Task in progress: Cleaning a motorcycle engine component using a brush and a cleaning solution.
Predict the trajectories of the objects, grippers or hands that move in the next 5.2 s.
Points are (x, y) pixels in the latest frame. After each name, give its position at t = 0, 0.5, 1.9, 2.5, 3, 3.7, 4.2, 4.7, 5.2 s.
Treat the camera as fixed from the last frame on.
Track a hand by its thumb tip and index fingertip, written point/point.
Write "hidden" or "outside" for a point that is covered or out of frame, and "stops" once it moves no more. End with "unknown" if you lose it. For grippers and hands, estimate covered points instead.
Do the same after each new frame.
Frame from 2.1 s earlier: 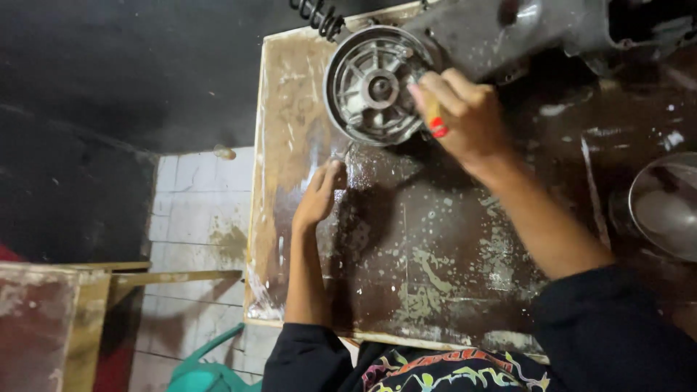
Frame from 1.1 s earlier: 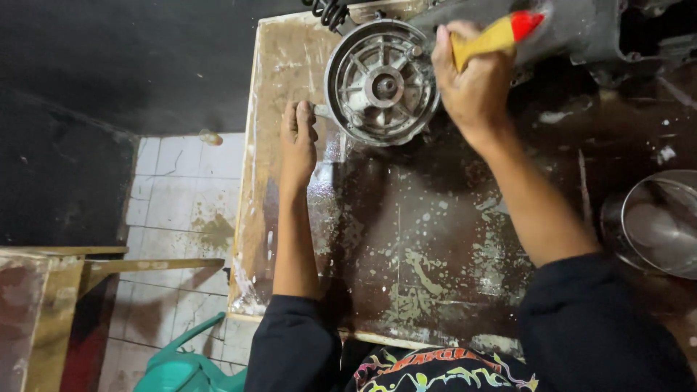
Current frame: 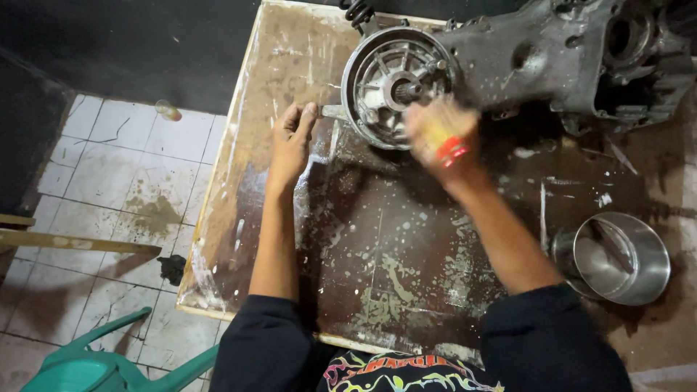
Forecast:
yellow paintbrush with red tip: (438, 134) (410, 173) (399, 137) (406, 144) (409, 133) (409, 167) (432, 159) (431, 122) (435, 126)
metal brake lever arm: (332, 111) (332, 112) (334, 114) (344, 142) (345, 143) (354, 144) hidden hidden hidden
left hand: (313, 108)/(322, 117) (313, 110)/(320, 122) (315, 116)/(318, 131) (343, 158)/(348, 158) (345, 160)/(348, 153) (353, 160)/(356, 165) (395, 165)/(395, 155) (417, 153)/(414, 144) (406, 154)/(393, 136)
right hand: (410, 113)/(416, 118) (386, 144)/(395, 136) (369, 105)/(375, 96) (374, 115)/(381, 102) (377, 116)/(383, 104) (389, 130)/(392, 117) (400, 122)/(404, 108) (396, 98)/(402, 86) (404, 109)/(406, 104)

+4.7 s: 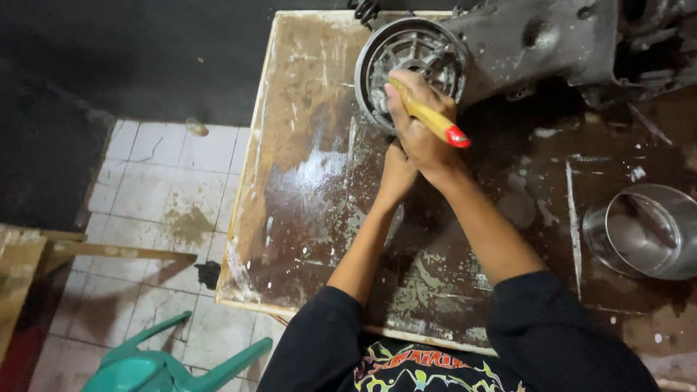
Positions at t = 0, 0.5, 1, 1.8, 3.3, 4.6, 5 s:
yellow paintbrush with red tip: (425, 113) (430, 117) (415, 134) (415, 150) (359, 176) (438, 92) (438, 79)
metal brake lever arm: hidden hidden hidden (345, 126) (337, 97) (350, 140) (355, 142)
left hand: (421, 145)/(418, 137) (410, 147)/(397, 131) (418, 143)/(421, 133) (330, 135)/(336, 151) (320, 91)/(328, 102) (348, 157)/(353, 161) (351, 160)/(353, 161)
right hand: (388, 93)/(393, 80) (397, 103)/(400, 98) (387, 111)/(392, 104) (385, 113)/(389, 100) (341, 136)/(343, 112) (423, 77)/(428, 87) (421, 70)/(421, 78)

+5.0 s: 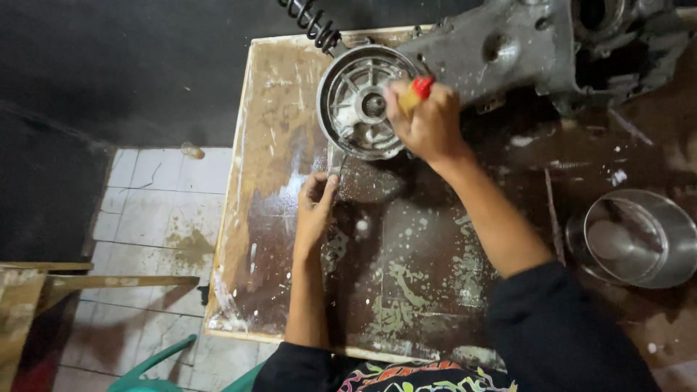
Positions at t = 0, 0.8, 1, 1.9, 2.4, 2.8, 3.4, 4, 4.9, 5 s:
yellow paintbrush with red tip: (407, 100) (390, 36) (406, 40) (385, 15) (391, 28) (351, 56) (378, 60) (349, 74) (352, 98) (344, 58)
left hand: (334, 179)/(336, 181) (340, 179)/(339, 186) (339, 181)/(340, 186) (341, 184)/(338, 189) (342, 164)/(327, 152) (349, 153)/(340, 151) (350, 153)/(339, 138) (356, 154)/(351, 140) (314, 108)/(331, 111) (315, 109)/(331, 119)
right hand: (390, 93)/(393, 100) (380, 45)/(386, 68) (383, 41)/(388, 65) (358, 43)/(385, 49) (359, 58)/(394, 52) (333, 70)/(360, 65) (358, 76)/(385, 66) (334, 70)/(368, 71) (332, 84)/(356, 79) (329, 74)/(355, 66)

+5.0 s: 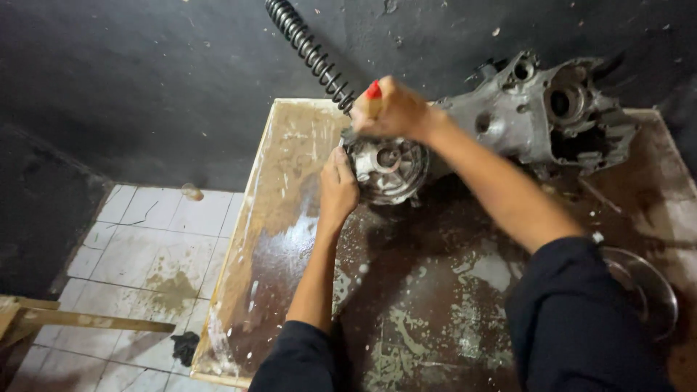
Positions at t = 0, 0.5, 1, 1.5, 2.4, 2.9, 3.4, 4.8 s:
yellow paintbrush with red tip: (369, 110) (394, 113) (419, 94) (425, 88) (452, 187) (418, 196) (400, 203) (383, 119)
left hand: (339, 149)/(350, 159) (343, 151)/(355, 160) (346, 152)/(358, 160) (346, 155)/(357, 156) (347, 156)/(356, 145) (346, 153)/(358, 150) (349, 151)/(358, 139) (361, 169)/(345, 134)
right hand: (355, 122)/(377, 117) (375, 125)/(394, 123) (401, 103)/(424, 116) (401, 105)/(421, 111) (434, 166)/(425, 177) (393, 181)/(389, 186) (388, 173)/(390, 181) (373, 145)/(367, 135)

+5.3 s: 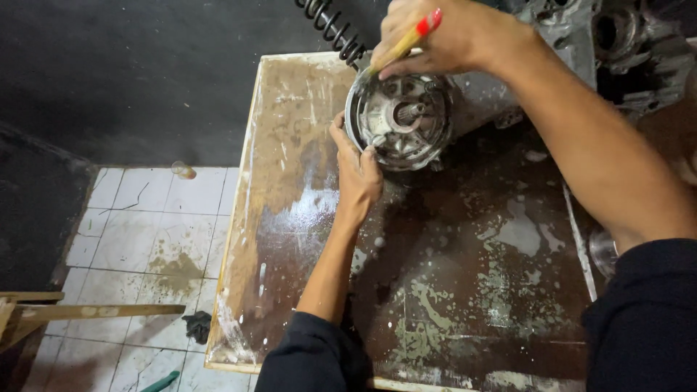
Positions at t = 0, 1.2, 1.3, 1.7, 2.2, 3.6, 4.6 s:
yellow paintbrush with red tip: (399, 49) (382, 110) (372, 119) (376, 78) (386, 86) (370, 91) (438, 41)
left hand: (366, 148)/(344, 109) (366, 147)/(345, 107) (367, 146)/(346, 108) (368, 146)/(348, 112) (366, 147)/(347, 112) (362, 139)/(353, 120) (357, 133)/(355, 121)
right hand: (383, 91)/(377, 81) (368, 100)/(369, 90) (371, 112)/(373, 106) (371, 91)/(378, 96) (367, 101)/(374, 101) (373, 123)/(363, 115) (406, 59)/(402, 49)

